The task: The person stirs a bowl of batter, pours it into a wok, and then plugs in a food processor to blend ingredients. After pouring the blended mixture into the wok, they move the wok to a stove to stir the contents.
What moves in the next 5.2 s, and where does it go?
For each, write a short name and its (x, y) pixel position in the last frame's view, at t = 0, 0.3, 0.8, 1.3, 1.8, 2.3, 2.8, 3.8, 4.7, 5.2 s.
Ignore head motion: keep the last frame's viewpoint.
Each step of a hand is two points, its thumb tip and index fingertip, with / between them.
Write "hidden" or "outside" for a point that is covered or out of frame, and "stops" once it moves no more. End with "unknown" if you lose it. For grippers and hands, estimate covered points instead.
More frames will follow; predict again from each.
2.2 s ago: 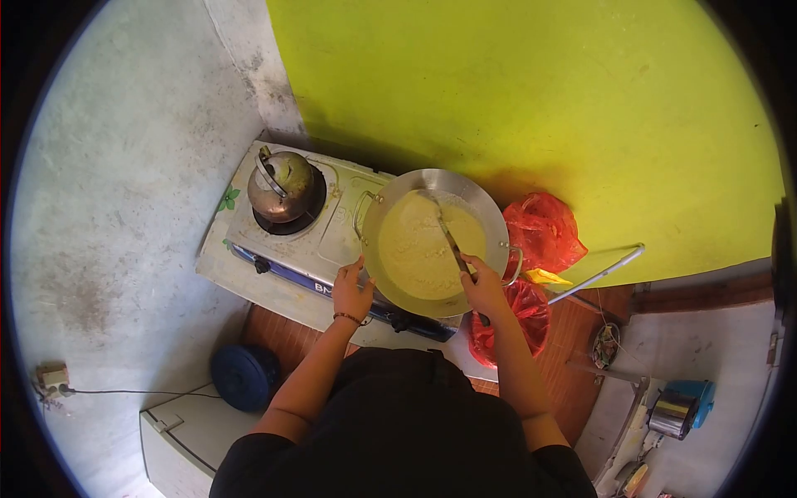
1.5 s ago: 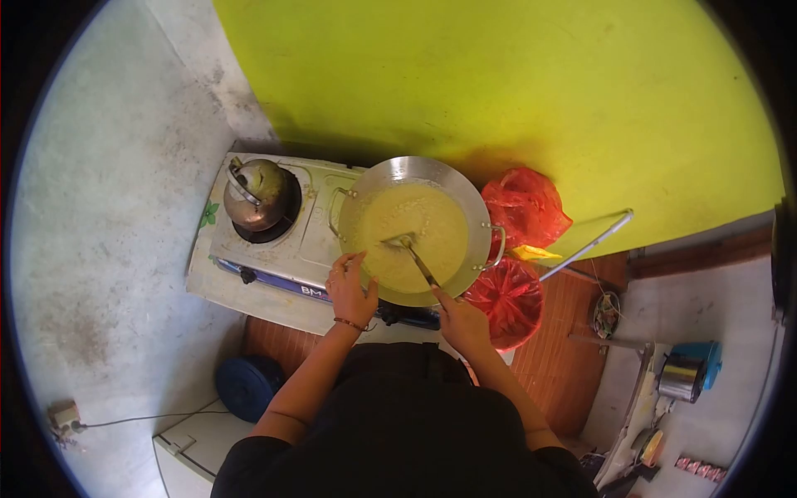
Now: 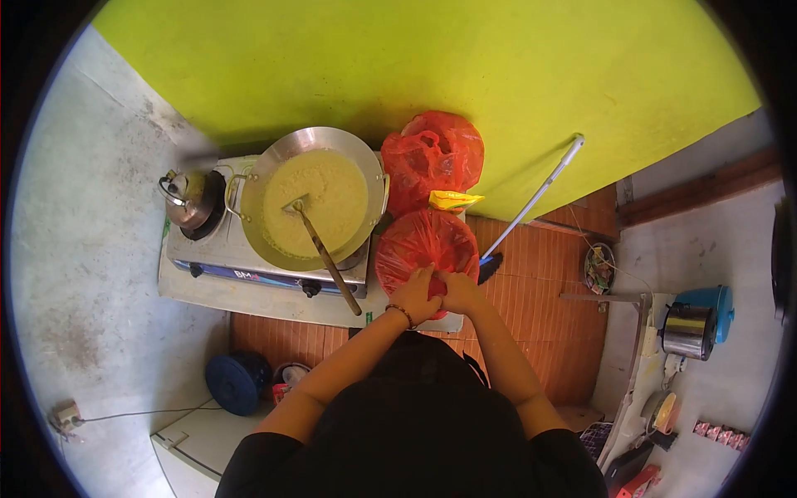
left hand: (435, 300)/(431, 264) (431, 302)/(424, 274) (418, 317)/(412, 311) (406, 318)/(395, 318) (397, 325)/(384, 305) (398, 318)/(382, 300) (405, 301)/(401, 291) (386, 264)/(380, 251) (396, 244)/(384, 227) (397, 242)/(378, 230)
right hand: (438, 298)/(434, 271) (440, 280)/(436, 268) (433, 281)/(427, 273) (458, 312)/(459, 303) (464, 309)/(462, 305) (429, 280)/(429, 277) (427, 272)/(423, 269) (464, 239)/(471, 219) (467, 221)/(475, 225) (468, 225)/(474, 226)

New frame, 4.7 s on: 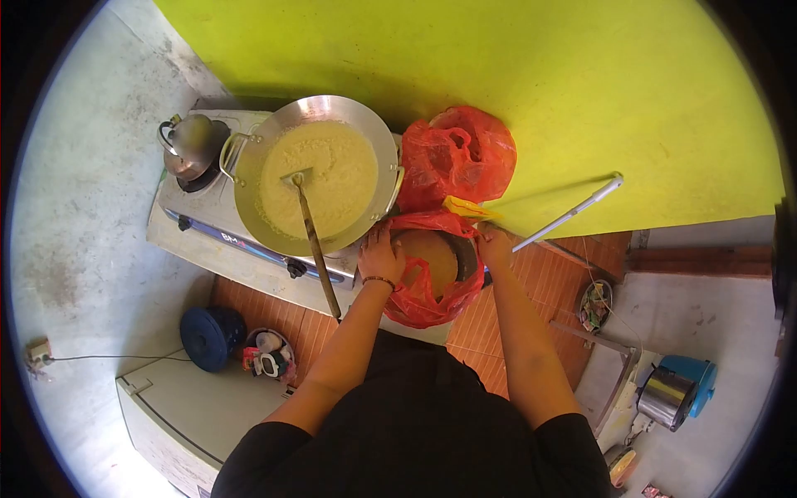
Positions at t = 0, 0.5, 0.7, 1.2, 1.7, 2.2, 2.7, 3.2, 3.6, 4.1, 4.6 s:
left hand: (396, 244)/(388, 222) (397, 242)/(380, 224) (388, 268)/(370, 240) (381, 292)/(365, 255) (381, 309)/(362, 270) (381, 322)/(379, 309) (366, 324)/(368, 316) (395, 295)/(401, 273) (402, 254)/(401, 228) (391, 274)/(398, 255) (377, 304)/(385, 288)
right hand: (478, 234)/(486, 241) (478, 239)/(484, 241) (481, 248)/(486, 248) (473, 242)/(468, 238) (466, 264)/(484, 247) (447, 325)/(459, 316) (462, 318)/(465, 316) (446, 276)/(444, 255) (463, 249)/(460, 229) (467, 254)/(464, 238) (438, 287)/(440, 280)

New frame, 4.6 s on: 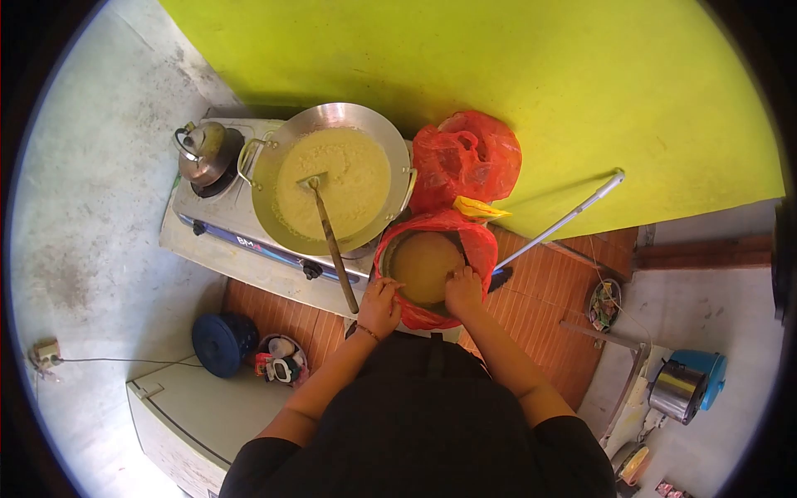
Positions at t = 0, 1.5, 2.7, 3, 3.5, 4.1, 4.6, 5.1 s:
left hand: (393, 301)/(401, 285) (392, 309)/(395, 293) (384, 317)/(383, 296) (337, 324)/(333, 303) (250, 339)/(245, 322) (261, 318)/(265, 299) (281, 297)/(290, 268) (290, 291)/(299, 261)
right hand: (451, 285)/(452, 278) (432, 304)/(432, 302) (427, 322)/(429, 316) (362, 336)/(363, 330) (303, 271)/(316, 277) (314, 277)/(321, 275) stops

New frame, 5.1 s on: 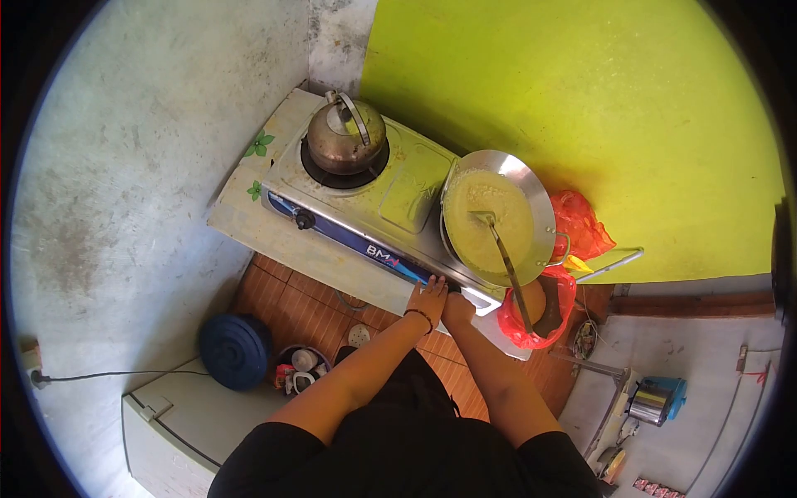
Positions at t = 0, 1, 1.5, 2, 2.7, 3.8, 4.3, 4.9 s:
metal spatula with wooden handle: (509, 268) (509, 268) (509, 268) (508, 264) (507, 223) (518, 288) (515, 256) (558, 254)
left hand: (434, 312)/(446, 284) (432, 320)/(434, 301) (437, 324)/(440, 303) (430, 290)/(427, 271) (448, 182)/(443, 171) (423, 266)/(428, 249) (423, 271)/(432, 255) (423, 269)/(432, 256)
right hand: (446, 300)/(449, 303) (445, 298)/(449, 300) (452, 302)/(453, 300) (521, 298)/(529, 286) (514, 254)/(520, 237) (540, 324)/(536, 302) (528, 295)/(530, 273) (564, 287)/(566, 269)

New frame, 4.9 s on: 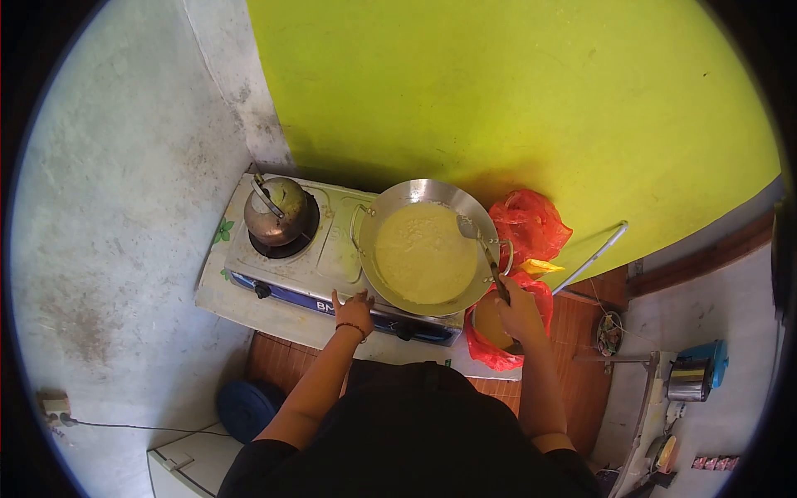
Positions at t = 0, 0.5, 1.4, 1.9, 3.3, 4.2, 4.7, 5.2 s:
metal spatula with wooden handle: (492, 265) (454, 290) (448, 290) (436, 270) (442, 263) (455, 298) (460, 301) (451, 283)
right hand: (498, 301)/(501, 280) (457, 305)/(456, 288) (466, 325)/(457, 301) (452, 307)/(445, 280) (469, 290)/(458, 267) (467, 325)/(465, 303) (474, 336)/(475, 314) (460, 323)/(462, 299)

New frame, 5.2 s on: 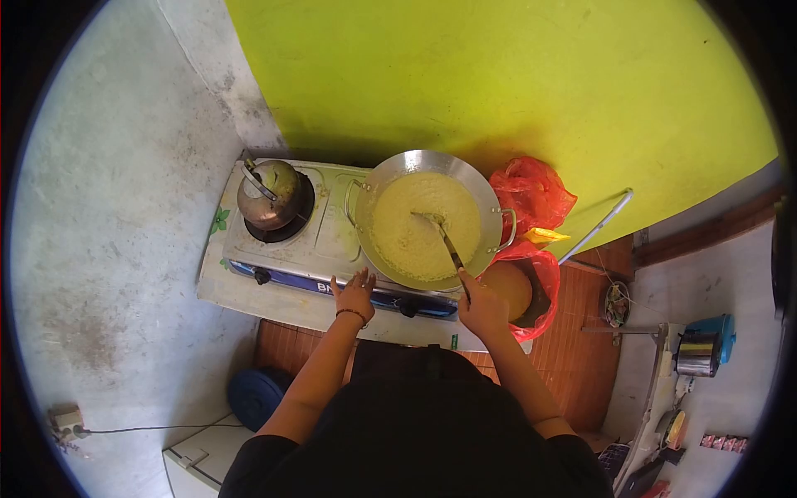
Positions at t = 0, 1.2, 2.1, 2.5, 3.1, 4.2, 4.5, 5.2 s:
metal spatula with wooden handle: (453, 255) (453, 269) (453, 269) (453, 269) (453, 269) (453, 269) (453, 269) (480, 255)
left hand: (362, 299)/(373, 277) (407, 322)/(410, 303) (393, 330)/(394, 316) (392, 330)/(393, 315) (398, 331)/(401, 311) (411, 333)/(417, 307) (397, 321)/(403, 299) (365, 265)/(366, 247)
right hand: (464, 297)/(464, 271) (412, 321)/(413, 313) (406, 323)/(405, 318) (410, 317)/(408, 312) (405, 325)/(407, 309) (418, 326)/(422, 312) (412, 317)/(417, 303) (486, 289)/(483, 268)

